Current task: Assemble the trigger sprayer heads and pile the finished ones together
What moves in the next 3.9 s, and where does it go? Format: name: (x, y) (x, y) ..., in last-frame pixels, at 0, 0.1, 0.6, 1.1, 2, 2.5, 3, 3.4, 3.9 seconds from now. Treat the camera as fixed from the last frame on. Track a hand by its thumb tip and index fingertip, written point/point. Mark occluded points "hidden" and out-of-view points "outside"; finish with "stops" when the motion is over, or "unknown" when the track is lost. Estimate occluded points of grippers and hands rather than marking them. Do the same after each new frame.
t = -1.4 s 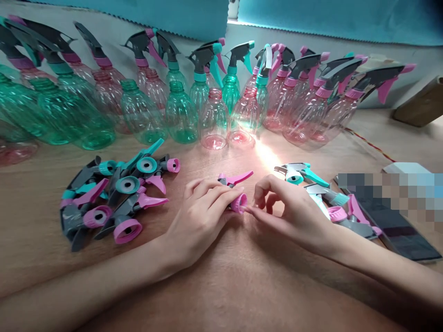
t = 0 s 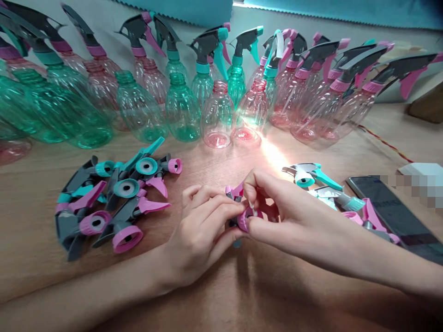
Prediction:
grey and pink trigger sprayer head: (238, 212) (238, 212) (236, 209) (236, 208) (235, 205) (237, 205) (232, 198) (221, 187) (221, 191)
white round gasket: hidden hidden hidden hidden hidden (256, 215) (263, 203) (266, 202) (266, 202)
left hand: (244, 225)/(243, 215) (245, 225)/(244, 217) (241, 221)/(243, 215) (242, 220)/(245, 214) (244, 219)/(244, 207) (244, 219)/(247, 204) (234, 209)/(240, 198) (228, 197)/(226, 175) (229, 202)/(234, 189)
right hand: (248, 220)/(255, 214) (251, 221)/(253, 215) (253, 221)/(259, 213) (251, 221)/(255, 214) (252, 207)/(254, 208) (259, 206)/(269, 208) (264, 209)/(280, 216) (266, 205)/(273, 208) (269, 202)/(276, 208)

